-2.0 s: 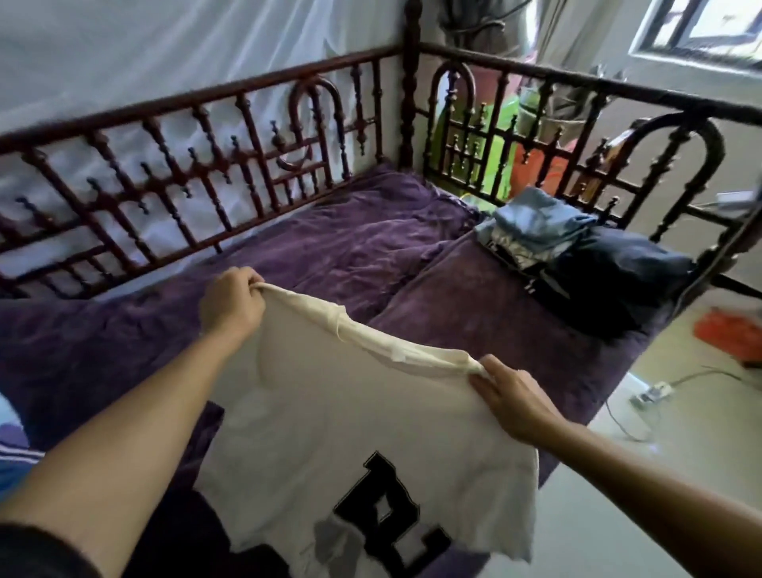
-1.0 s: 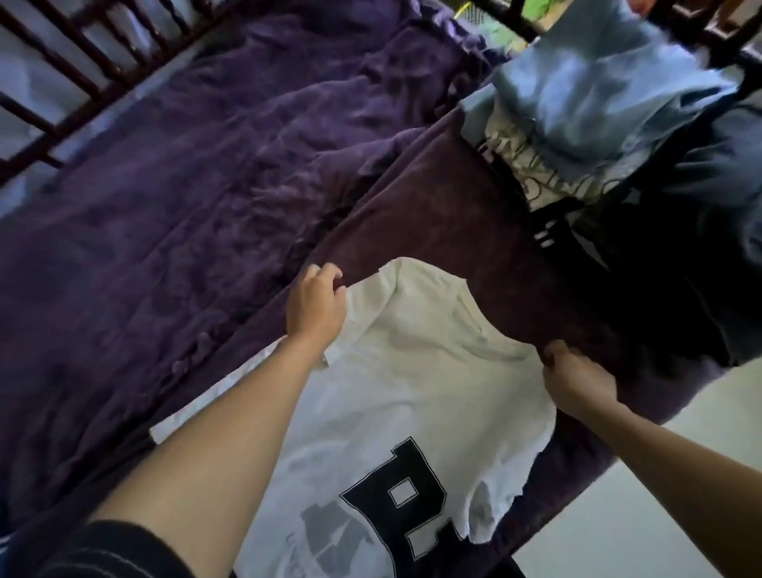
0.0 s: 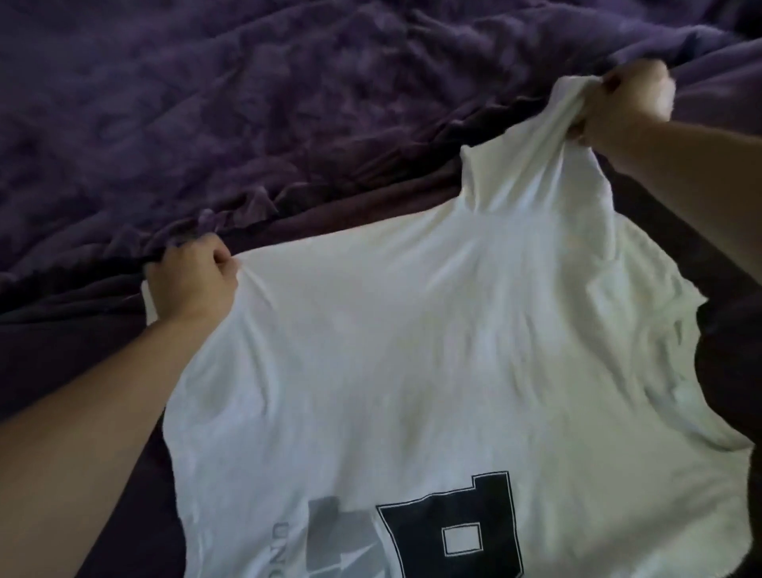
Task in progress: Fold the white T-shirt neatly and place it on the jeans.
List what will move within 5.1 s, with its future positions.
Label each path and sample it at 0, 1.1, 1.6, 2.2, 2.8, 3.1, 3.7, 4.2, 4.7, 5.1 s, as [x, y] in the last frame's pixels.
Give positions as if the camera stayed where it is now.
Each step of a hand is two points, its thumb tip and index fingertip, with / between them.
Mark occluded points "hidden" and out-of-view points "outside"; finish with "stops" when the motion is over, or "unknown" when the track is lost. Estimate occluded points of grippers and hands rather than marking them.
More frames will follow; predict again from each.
white printed T-shirt: [435, 381] [443, 467] [427, 495] [421, 467] [422, 498] [419, 419] [424, 324] [434, 332] [420, 336] [348, 346]
left hand: [233, 258]/[227, 264] outside outside outside outside [89, 470]/[100, 443] [350, 331]/[348, 302] [394, 255]/[400, 234] [494, 302]/[504, 278] [312, 398]/[316, 375]
right hand: [600, 91]/[584, 101] outside outside outside/[545, 544] [708, 556]/[725, 544] [665, 298]/[674, 276] [523, 188]/[584, 105] [655, 303]/[625, 317] [636, 308]/[635, 259] [368, 354]/[384, 304]

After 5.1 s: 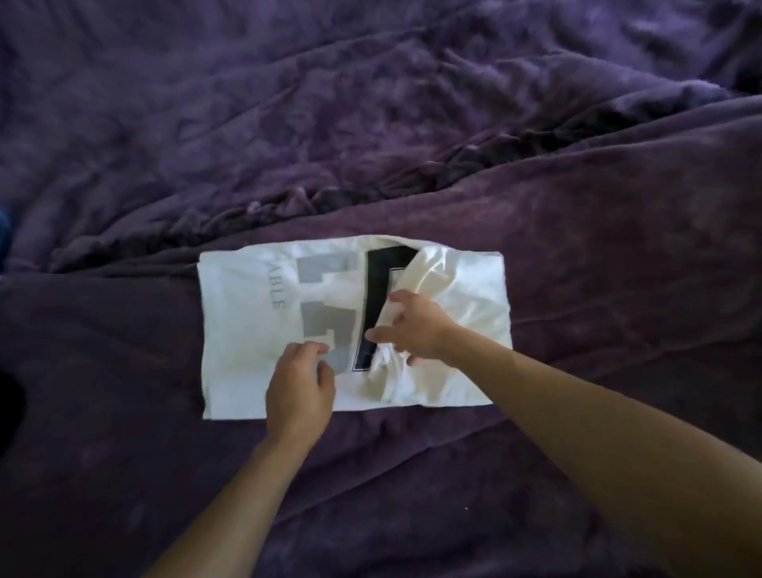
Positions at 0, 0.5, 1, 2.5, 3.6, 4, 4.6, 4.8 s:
white printed T-shirt: [355, 324] [353, 327] [340, 326] [255, 391] hidden hidden outside outside
left hand: [321, 362]/[326, 345] [393, 401]/[402, 376] [356, 373]/[368, 345] [226, 359]/[228, 334] unknown
right hand: [370, 331]/[389, 294] [491, 243]/[505, 231] [436, 289]/[464, 268] [321, 384]/[328, 378] unknown

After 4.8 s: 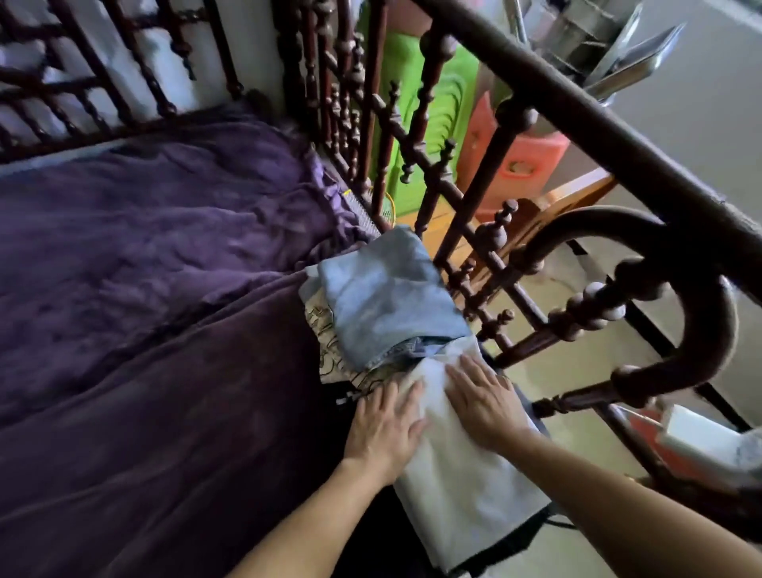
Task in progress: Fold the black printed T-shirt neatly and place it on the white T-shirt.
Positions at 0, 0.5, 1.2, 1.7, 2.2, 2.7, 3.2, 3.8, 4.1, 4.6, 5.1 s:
left hand: [424, 417]/[418, 377] [299, 574]/[291, 550] unknown
right hand: [449, 386]/[449, 362] [385, 419]/[382, 397] unknown

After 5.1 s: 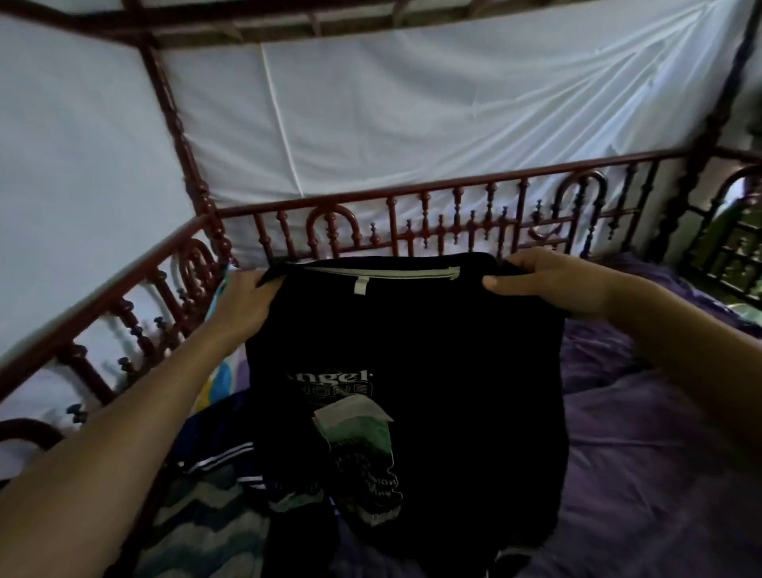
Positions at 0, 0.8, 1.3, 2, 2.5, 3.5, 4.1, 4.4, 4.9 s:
black printed long-sleeved shirt: [411, 423] [629, 482] [750, 502] [683, 515] [665, 485] [661, 484] [665, 508] [678, 510] [713, 529]
left hand: [289, 270]/[288, 295] [589, 325]/[605, 327] outside/[761, 393] [576, 456]/[552, 445] [521, 396]/[515, 395] [538, 450]/[525, 438] outside outside outside
right hand: [488, 284]/[487, 302] outside outside [707, 446]/[695, 433] [656, 397]/[656, 397] [659, 416]/[652, 397] outside outside outside

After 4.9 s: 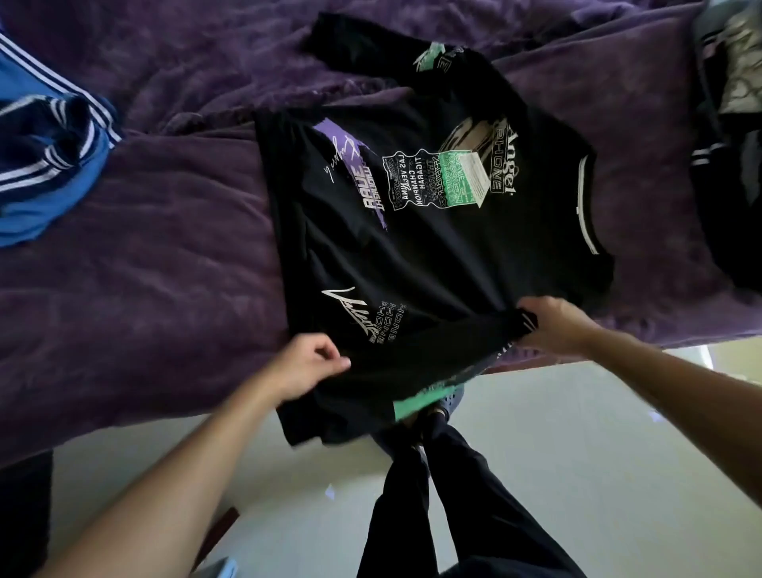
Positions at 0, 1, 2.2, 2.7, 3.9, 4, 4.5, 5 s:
black printed long-sleeved shirt: [435, 250] [437, 242] [420, 185] [427, 177] [423, 165] [421, 160] [420, 179] [411, 176]
left hand: [349, 365]/[335, 366] [300, 386]/[315, 371] [296, 165]/[288, 164] [336, 168]/[329, 151] [382, 102]/[390, 98] [366, 108]/[377, 97] [357, 229]/[355, 189] [340, 185]/[340, 174]
right hand: [515, 345]/[520, 326] [539, 343]/[518, 322] [472, 124]/[473, 119] [446, 59]/[471, 44] [502, 160]/[476, 143] [503, 145]/[478, 127] [467, 217]/[451, 195] [429, 177]/[419, 153]

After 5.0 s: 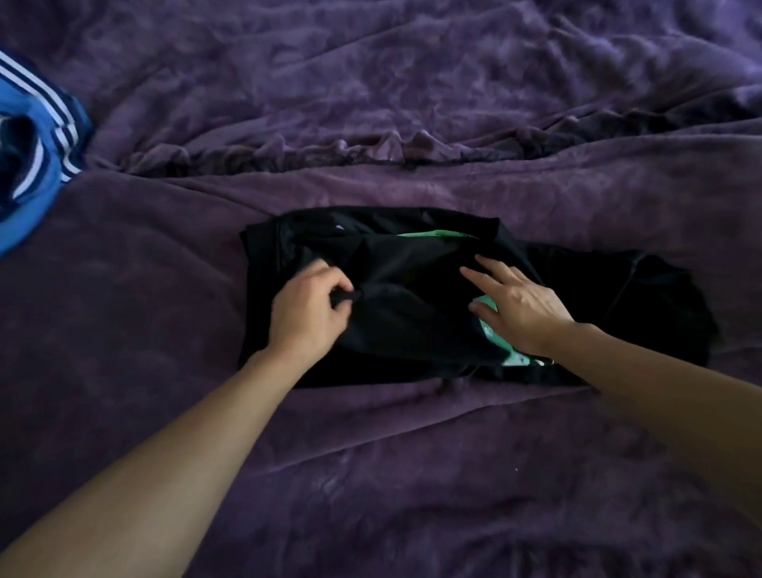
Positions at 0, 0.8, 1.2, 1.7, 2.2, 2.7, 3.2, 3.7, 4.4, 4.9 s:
black printed long-sleeved shirt: [446, 304] [453, 302] [442, 303] [429, 292] [389, 299] [387, 298] [374, 295] [304, 297] [323, 303] [318, 388]
left hand: [343, 303]/[345, 291] [374, 364]/[370, 316] [479, 349]/[506, 323] [390, 303]/[404, 297] [429, 380]/[443, 334] [428, 321]/[435, 293] [354, 263]/[361, 250] [177, 340]/[191, 329] [309, 256]/[293, 204] [305, 378]/[299, 323]
right hand: [473, 301]/[465, 261] [539, 274]/[558, 233] [671, 289]/[697, 295] [511, 303]/[524, 246] [466, 268]/[451, 235] [547, 220]/[570, 204] [449, 264]/[483, 242] [245, 326]/[255, 289] [340, 267]/[357, 192] [373, 376]/[395, 331]

